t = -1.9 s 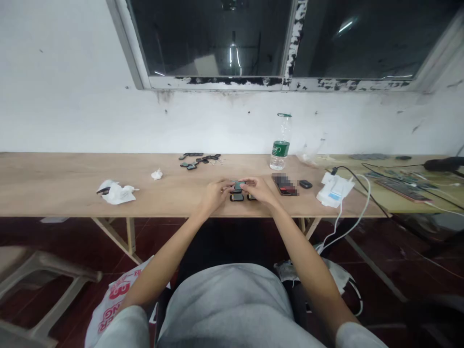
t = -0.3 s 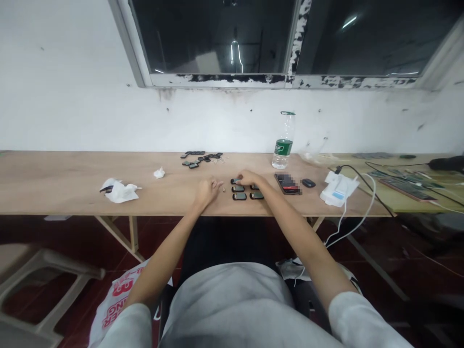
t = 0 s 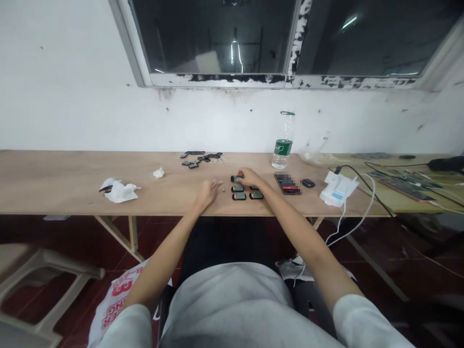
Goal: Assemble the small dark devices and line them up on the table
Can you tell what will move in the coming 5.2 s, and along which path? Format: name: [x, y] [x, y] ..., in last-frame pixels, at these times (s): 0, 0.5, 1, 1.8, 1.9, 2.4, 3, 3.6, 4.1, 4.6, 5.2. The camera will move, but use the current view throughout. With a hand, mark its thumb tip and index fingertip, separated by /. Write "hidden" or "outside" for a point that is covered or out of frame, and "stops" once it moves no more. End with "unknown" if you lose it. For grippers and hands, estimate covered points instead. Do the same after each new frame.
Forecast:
small dark device: [236, 179] [248, 176] [247, 183] [243, 184] [242, 186] [247, 173] [239, 182] stops
left hand: [222, 181]/[212, 189] [226, 191]/[226, 189] [227, 186]/[231, 183] [235, 186]/[236, 182] [235, 189]/[234, 181] [235, 189]/[234, 182] [238, 197]/[240, 195] stops
right hand: [237, 180]/[237, 178] [247, 177]/[248, 175] [245, 182]/[246, 181] [238, 183]/[238, 181] [237, 185]/[236, 183] [246, 174]/[246, 172] [252, 178]/[248, 175] [251, 187]/[246, 185] [253, 187]/[249, 188] [251, 181]/[244, 182] [247, 183]/[235, 181]

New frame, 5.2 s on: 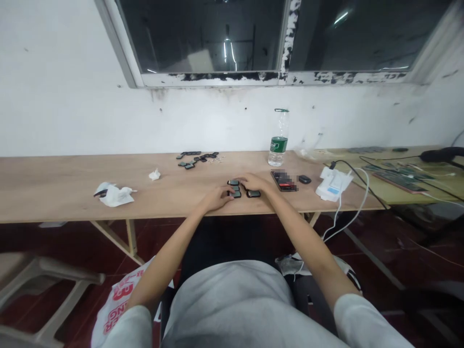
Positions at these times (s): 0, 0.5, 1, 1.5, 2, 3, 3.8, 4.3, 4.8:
small dark device: [253, 193] [253, 193] [253, 193] [253, 193] [244, 186] [243, 187] [252, 192] [250, 193] hidden
left hand: [234, 198]/[236, 194] [224, 188]/[225, 187] [224, 192]/[226, 190] [225, 191]/[226, 191] [237, 191]/[239, 187] [236, 194]/[239, 191] [219, 189]/[222, 191] [220, 187]/[221, 189] [217, 186]/[218, 189]
right hand: [244, 182]/[232, 180] [256, 193]/[254, 193] [256, 192]/[256, 192] [255, 195]/[257, 190] [246, 188]/[244, 184] [242, 187]/[242, 185] [252, 192]/[255, 190] [245, 191]/[243, 191] [237, 199]/[236, 196]

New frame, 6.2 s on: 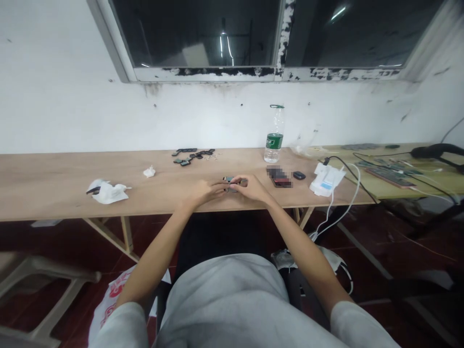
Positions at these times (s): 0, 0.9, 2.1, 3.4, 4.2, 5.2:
small dark device: hidden hidden hidden [252, 182] [243, 180] [234, 183]
left hand: [224, 192]/[230, 188] [226, 192]/[229, 189] [214, 186]/[220, 186] [219, 185]/[218, 179] [229, 191]/[232, 190] [228, 189]/[231, 187]
right hand: [230, 186]/[229, 184] [232, 184]/[233, 184] [230, 195]/[227, 194] [255, 185]/[252, 183] [246, 179]/[244, 176] [236, 182]/[235, 179]

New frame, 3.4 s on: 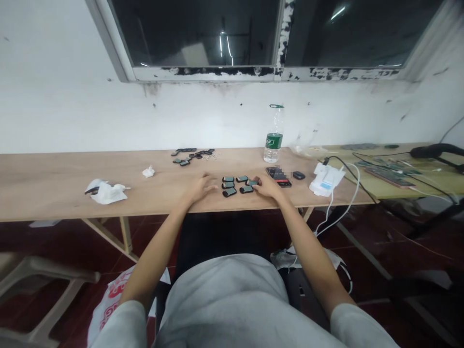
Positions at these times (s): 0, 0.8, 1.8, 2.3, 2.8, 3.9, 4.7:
small dark device: [252, 182] [242, 180] [234, 183] [231, 182] [246, 182] [242, 182] hidden
left hand: [218, 185]/[217, 179] [229, 192]/[231, 190] [227, 189]/[230, 187] [223, 184]/[225, 182] [206, 186]/[205, 188] [205, 183]/[206, 181] [207, 187]/[208, 187]
right hand: [254, 186]/[252, 183] [245, 179]/[243, 177] [235, 182]/[234, 179] [235, 182]/[235, 180] [250, 179]/[249, 177] [239, 180]/[234, 179] [229, 186]/[230, 184]

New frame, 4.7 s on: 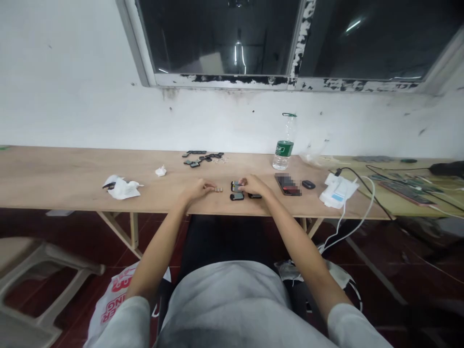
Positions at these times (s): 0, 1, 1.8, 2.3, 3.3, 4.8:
left hand: [217, 189]/[217, 189] [233, 187]/[236, 185] [232, 189]/[237, 186] [231, 190]/[234, 189] [213, 192]/[213, 186] [214, 185]/[214, 185]
right hand: [238, 190]/[238, 188] [241, 182]/[240, 181] [240, 182]/[239, 181] [238, 184]/[238, 184] [244, 185]/[240, 184] [264, 189]/[259, 187]

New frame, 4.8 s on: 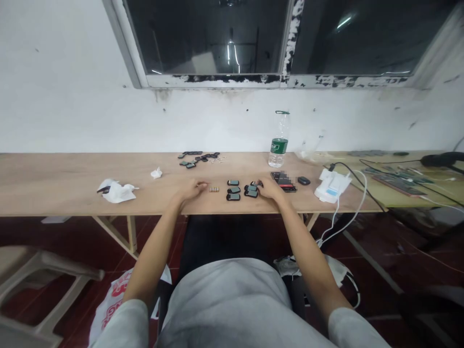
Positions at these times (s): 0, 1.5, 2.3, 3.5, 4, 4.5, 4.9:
small dark device: [255, 183] [237, 183] [236, 183] [249, 184] [249, 186] [248, 185] hidden
left hand: [210, 185]/[210, 185] [231, 190]/[232, 188] [231, 191]/[233, 186] [210, 192]/[209, 188] stops
right hand: [260, 187]/[255, 186] [238, 184]/[234, 181] [237, 185]/[235, 181] [251, 185]/[246, 182] [247, 193]/[245, 185] [246, 192]/[246, 193] [236, 200]/[235, 198]

